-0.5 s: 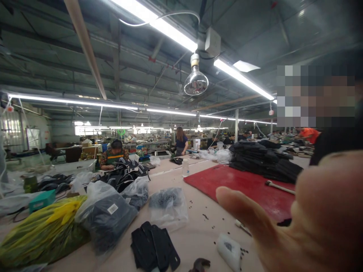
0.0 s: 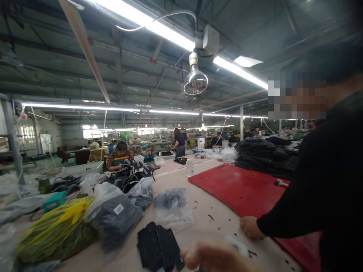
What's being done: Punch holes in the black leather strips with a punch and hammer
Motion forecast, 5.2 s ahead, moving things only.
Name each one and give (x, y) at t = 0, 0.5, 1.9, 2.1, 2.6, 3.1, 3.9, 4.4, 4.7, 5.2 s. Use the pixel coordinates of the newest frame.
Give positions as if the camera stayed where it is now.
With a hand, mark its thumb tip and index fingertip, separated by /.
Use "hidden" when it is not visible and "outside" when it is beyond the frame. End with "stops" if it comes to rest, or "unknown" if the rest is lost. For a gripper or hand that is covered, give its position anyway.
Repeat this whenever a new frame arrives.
claw hammer with red and black handle: outside outside outside outside outside outside (213, 258) outside outside outside

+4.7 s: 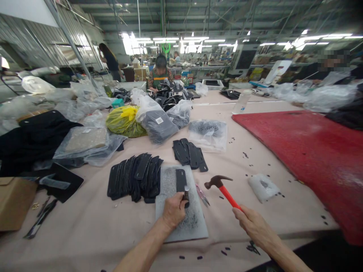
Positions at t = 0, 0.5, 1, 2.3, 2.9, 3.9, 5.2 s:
metal hole punch: (186, 195) (180, 191) (166, 186) (167, 189) hidden (167, 187) (180, 183)
black leather strip: hidden hidden hidden (139, 166) (139, 167) (191, 196) (186, 212)
left hand: (184, 200)/(187, 199) (182, 196)/(185, 195) (172, 192)/(174, 193) (170, 196)/(174, 191) unknown
right hand: (236, 206)/(242, 221) (190, 206)/(186, 198) (187, 205)/(186, 199) (180, 188)/(183, 184) (150, 159)/(143, 156) (191, 183)/(192, 174) (187, 215)/(188, 199)

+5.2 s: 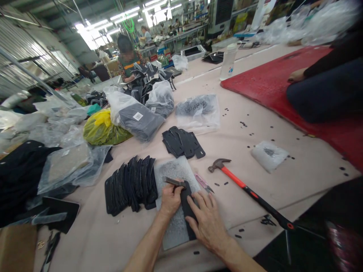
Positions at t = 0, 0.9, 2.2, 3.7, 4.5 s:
claw hammer with red and black handle: (247, 190) (241, 185) (269, 155) (240, 183) (240, 183)
metal hole punch: (175, 183) (182, 183) (183, 182) (160, 185) (167, 188)
black leather strip: (189, 211) (190, 211) (190, 211) (188, 200) (181, 182)
left hand: (181, 185)/(184, 183) (183, 187)/(186, 185) (182, 188)/(185, 188) (172, 189)/(174, 187) (175, 194)/(179, 190)
right hand: (190, 215)/(187, 198) (241, 189)/(242, 186) (231, 192)/(234, 198) (187, 199)/(182, 183) (187, 203)/(184, 183)

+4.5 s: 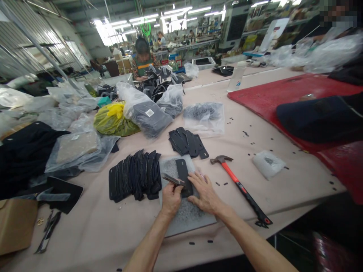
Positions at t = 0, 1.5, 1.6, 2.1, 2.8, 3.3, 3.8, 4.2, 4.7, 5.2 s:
claw hammer with red and black handle: (239, 185) (239, 185) (239, 185) (238, 184) (229, 196) (265, 160) (237, 179) (241, 181) stops
metal hole punch: (173, 180) (184, 185) (185, 185) (186, 185) (188, 184) (188, 184) (187, 185) (185, 183) (171, 177) (162, 180)
left hand: (181, 186)/(184, 184) (186, 188)/(190, 184) (186, 189)/(190, 185) (186, 190)/(190, 188) (186, 192)/(190, 191) (186, 191)/(189, 192) (186, 190)/(189, 189) (187, 189)/(190, 186) (179, 182)/(181, 181) (171, 182)/(173, 182)
right hand: (190, 196)/(188, 178) (195, 196)/(190, 180) (195, 196)/(190, 180) (238, 190)/(240, 188) (234, 207)/(244, 213) (260, 189)/(265, 196) (240, 183)/(245, 195) (201, 193)/(195, 180) (196, 196)/(190, 186) (189, 189)/(189, 176)

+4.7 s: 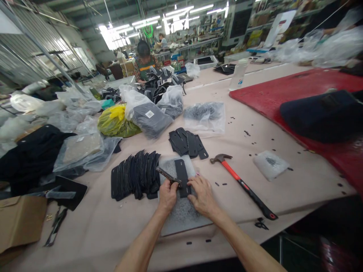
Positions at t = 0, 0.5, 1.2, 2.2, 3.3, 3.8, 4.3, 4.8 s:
metal hole punch: (168, 177) (160, 180) (162, 179) (163, 178) (163, 178) (163, 179) stops
black leather strip: (183, 178) (185, 177) (184, 167) (195, 180) (196, 182) (195, 169) (193, 143) (191, 139)
left hand: (176, 182)/(178, 181) (168, 182)/(170, 182) (169, 181)/(171, 182) (171, 181)/(172, 181) (172, 181)/(172, 181) (172, 181)/(172, 182) (171, 181)/(173, 181) (170, 185)/(173, 180)
right hand: (193, 196)/(187, 186) (186, 189)/(187, 176) (194, 171)/(193, 173) (200, 189)/(204, 179) (216, 192)/(209, 183) (213, 173)/(208, 165) (198, 150)/(197, 146) (192, 149)/(192, 142)

